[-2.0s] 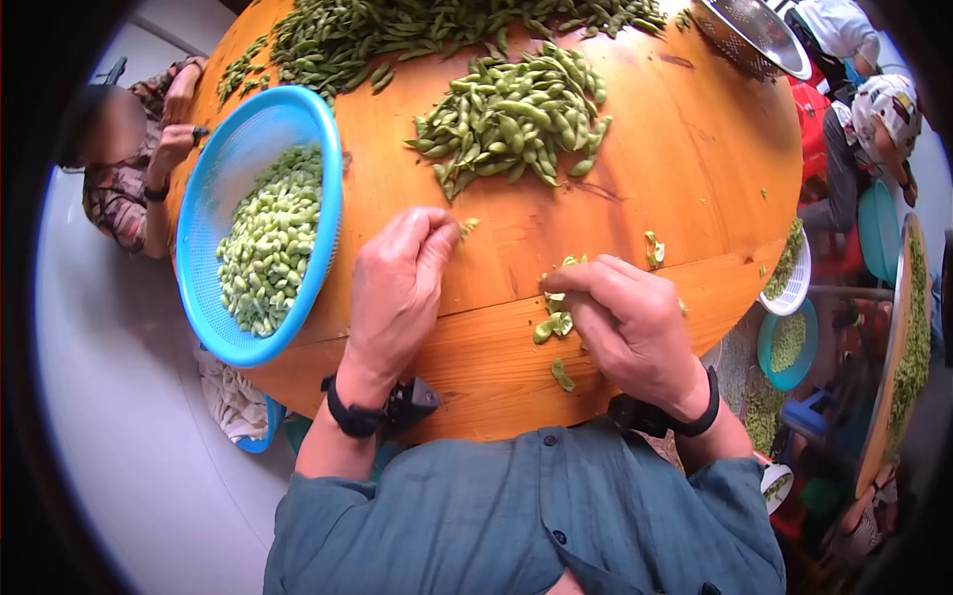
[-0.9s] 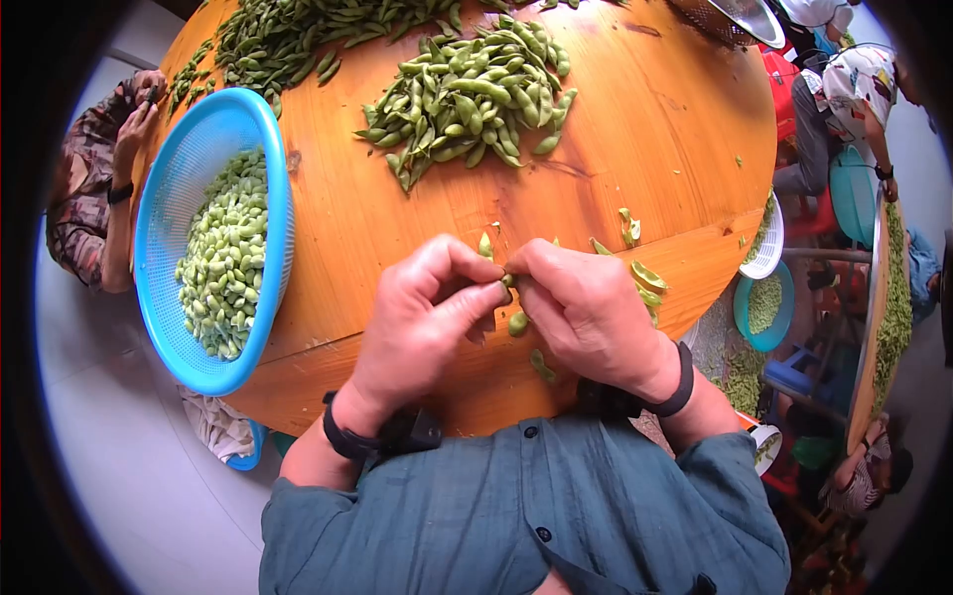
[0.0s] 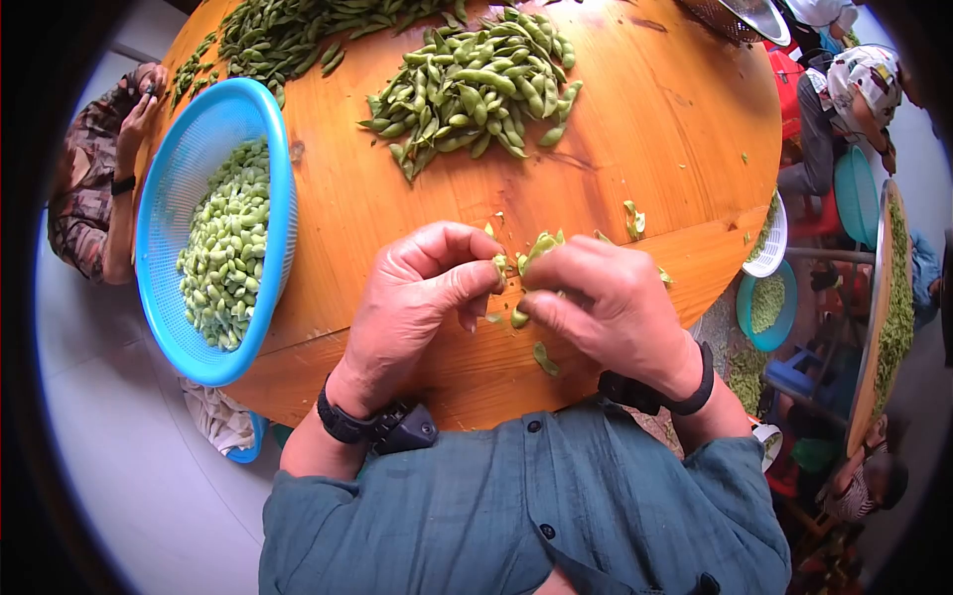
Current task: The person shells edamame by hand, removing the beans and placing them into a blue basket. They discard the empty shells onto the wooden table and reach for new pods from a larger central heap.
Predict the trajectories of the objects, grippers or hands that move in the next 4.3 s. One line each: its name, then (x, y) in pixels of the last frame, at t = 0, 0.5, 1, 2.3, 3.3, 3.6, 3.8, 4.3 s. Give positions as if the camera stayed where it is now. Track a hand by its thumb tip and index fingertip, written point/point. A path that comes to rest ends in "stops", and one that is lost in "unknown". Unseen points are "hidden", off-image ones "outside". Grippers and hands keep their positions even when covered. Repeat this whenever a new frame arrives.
small green edamame pod: (502, 266) (522, 289) (519, 281) hidden hidden hidden hidden hidden
long green edamame pod: (490, 232) (490, 232) (490, 232) (490, 232) (512, 255) (524, 258) (533, 268) (522, 257)
left hand: (490, 266)/(495, 261) (512, 290)/(506, 283) (517, 297)/(500, 276) (243, 269)/(230, 251) (503, 271)/(504, 251) (518, 283)/(508, 258) (531, 289)/(518, 267) (526, 281)/(516, 253)
right hand: (535, 295)/(547, 282) (542, 281)/(534, 282) (542, 273)/(534, 271) (578, 285)/(593, 267) (549, 277)/(539, 258) (540, 273)/(528, 263) (547, 270)/(532, 261) (550, 268)/(535, 265)

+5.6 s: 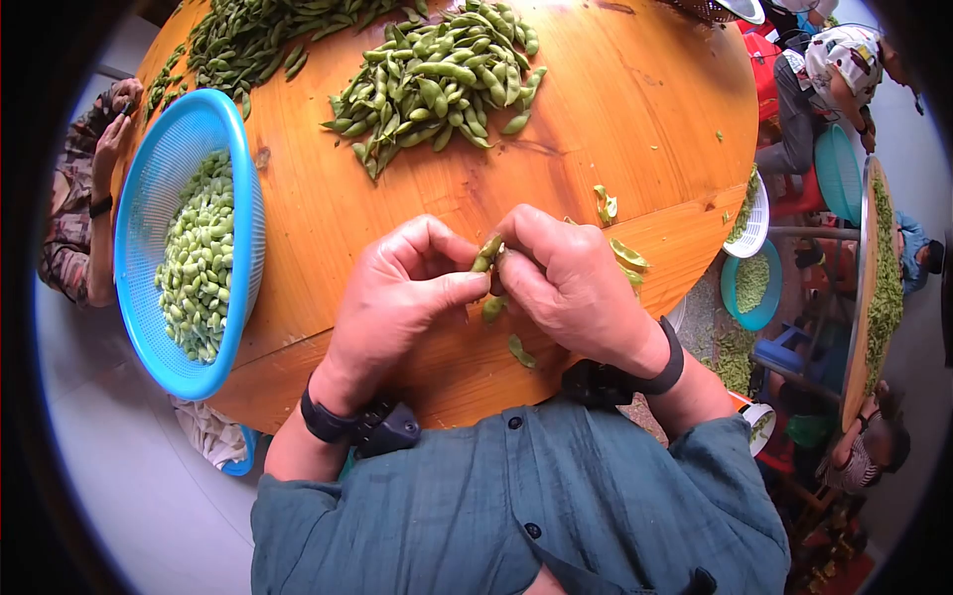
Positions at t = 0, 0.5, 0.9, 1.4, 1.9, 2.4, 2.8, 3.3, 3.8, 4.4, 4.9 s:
left hand: (483, 280)/(473, 266) (476, 272)/(467, 262) (484, 285)/(463, 273) (487, 280)/(471, 280) (453, 256)/(461, 269) (451, 239)/(470, 252) (451, 233)/(468, 229) (434, 229)/(449, 215) (440, 234)/(455, 222) (470, 268)/(457, 256) (480, 273)/(475, 258)
right hand: (507, 257)/(508, 250) (504, 256)/(514, 257) (512, 246)/(504, 260) (495, 251)/(488, 272) (491, 254)/(480, 269) (494, 254)/(489, 261) (502, 252)/(484, 254) (515, 248)/(501, 252) (516, 260)/(497, 262) (493, 256)/(501, 250) (499, 244)/(506, 248)

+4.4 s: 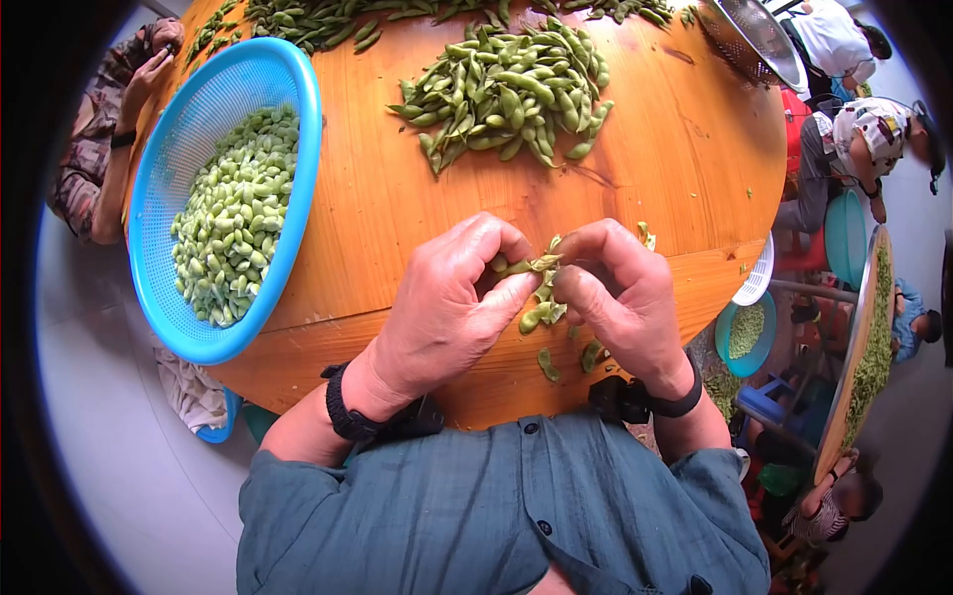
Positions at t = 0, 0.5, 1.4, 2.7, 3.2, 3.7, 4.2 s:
green edamame pod: hidden hidden hidden (443, 158) (432, 149) (514, 209) (535, 238)
left hand: (530, 279)/(520, 266) (537, 286)/(534, 271) (545, 278)/(540, 259) (239, 234)/(234, 210) (430, 169)/(413, 160) (508, 227)/(499, 212) (529, 257)/(520, 246)
right hand: (556, 272)/(563, 268) (561, 262)/(565, 267) (559, 266)/(565, 269) (606, 267)/(599, 234) (603, 258)/(595, 247) (560, 259)/(542, 243) (544, 250)/(535, 251)

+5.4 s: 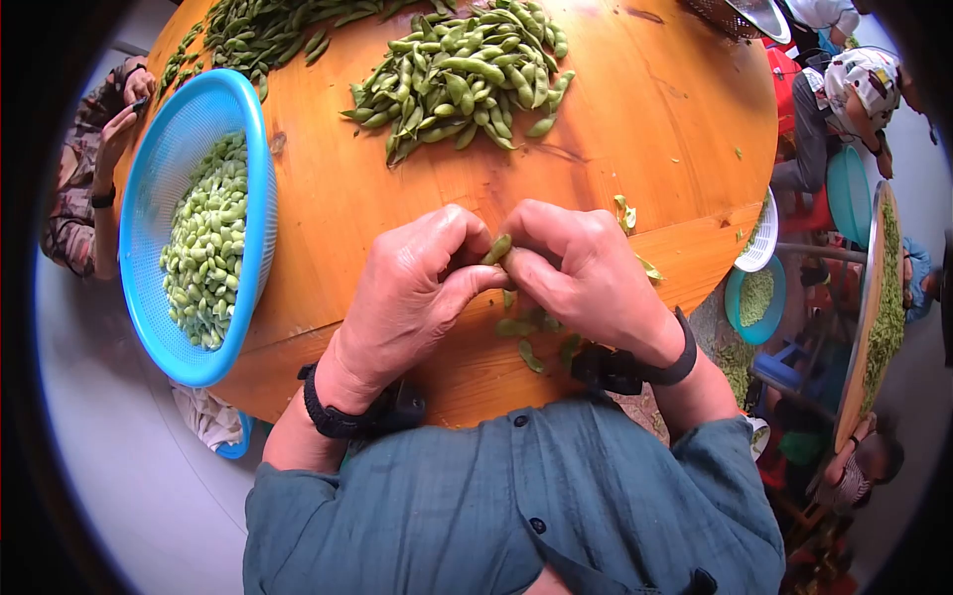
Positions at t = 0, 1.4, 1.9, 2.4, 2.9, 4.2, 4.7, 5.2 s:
green edamame pod: (497, 250) (487, 240) (480, 238) (485, 221) (498, 236) (489, 215) (432, 186) (479, 260)
small dark-handled knife: hidden hidden hidden hidden hidden (549, 277) (549, 301) (548, 327)
left hand: (493, 272)/(476, 250) (483, 257)/(470, 242) (491, 253)/(477, 231) (490, 238)/(490, 226) (499, 255)/(496, 249) (464, 208)/(493, 228) (424, 169)/(463, 176) (456, 236)/(478, 236)
right hand: (519, 253)/(517, 250) (526, 233)/(513, 227) (516, 240)/(508, 232) (525, 231)/(514, 216) (525, 234)/(515, 220) (518, 213)/(506, 207) (510, 267)/(493, 256) (484, 252)/(478, 242)

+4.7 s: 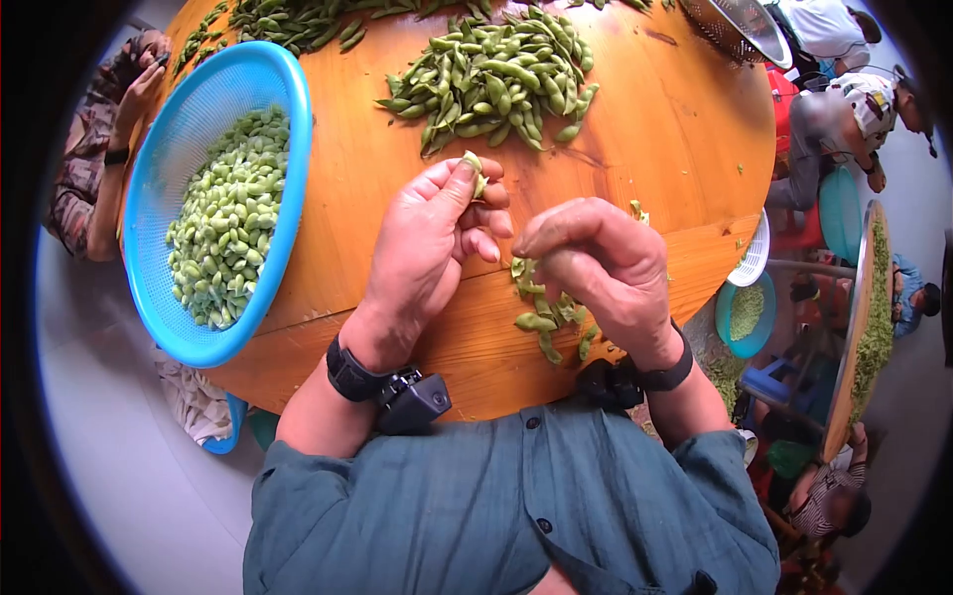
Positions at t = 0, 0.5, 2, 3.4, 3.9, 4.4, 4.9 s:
green edamame pod: (474, 176) (521, 244) (496, 213) hidden hidden hidden hidden
small dark-handled knife: (579, 289) (580, 312) (556, 287) hidden hidden hidden hidden
pile of empty edamame shells: (545, 302) (545, 302) (545, 302) (545, 302) (545, 302) (585, 280) hidden
left hand: (467, 160)/(502, 170) (502, 221)/(516, 225) (481, 211)/(494, 206) (510, 236)/(526, 223) (190, 273)/(181, 245) (560, 361)/(586, 238) (723, 356)/(754, 311)
right hand: (551, 253)/(537, 241) (526, 238)/(517, 230) (505, 212)/(507, 208) (540, 249)/(544, 226) (659, 213)/(658, 204) (670, 251)/(658, 211) (749, 327)/(746, 300)

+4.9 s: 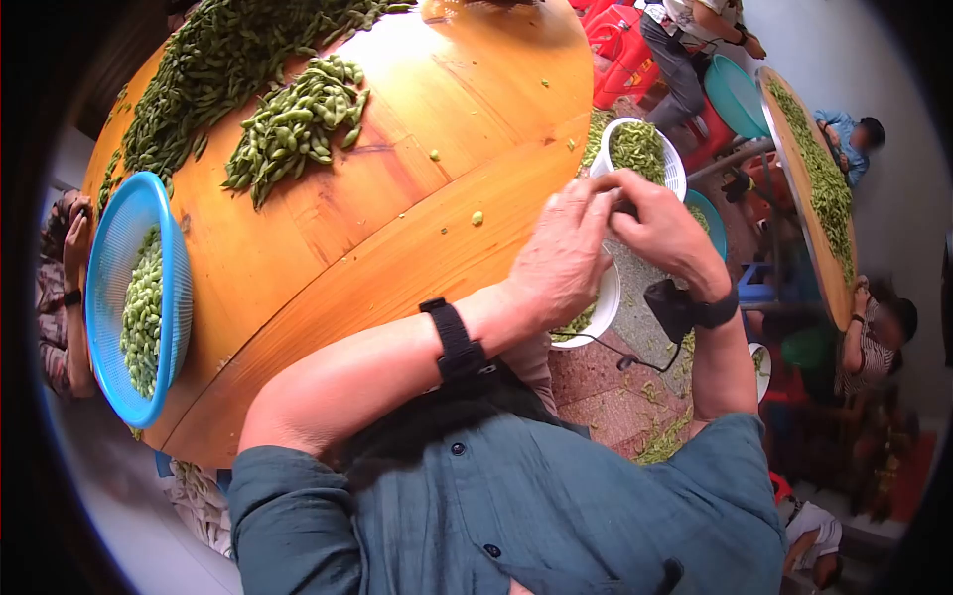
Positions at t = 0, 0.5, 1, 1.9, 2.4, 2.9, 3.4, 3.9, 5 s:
green edamame pod: hidden hidden hidden (307, 205) (306, 223) (308, 220) (301, 228) (309, 226) (321, 221)
small dark-handled knife: hidden (524, 181) (356, 184) (319, 187) (323, 223) (321, 211) hidden hidden hidden
left hand: (608, 256)/(608, 191) (432, 238)/(432, 231) (273, 164)/(264, 148) (305, 223)/(311, 221) (293, 231)/(319, 231) (303, 237)/(316, 241) (315, 241)/(313, 245) (302, 225)/(314, 232) (307, 226)/(325, 231)
right hand: (616, 211)/(599, 188) (509, 121)/(478, 114) (338, 128)/(325, 129) (319, 190)/(311, 181) (324, 215)/(317, 202) (326, 214)/(318, 203) (314, 212)/(300, 202) (321, 212)/(312, 210) (327, 212)/(326, 201)

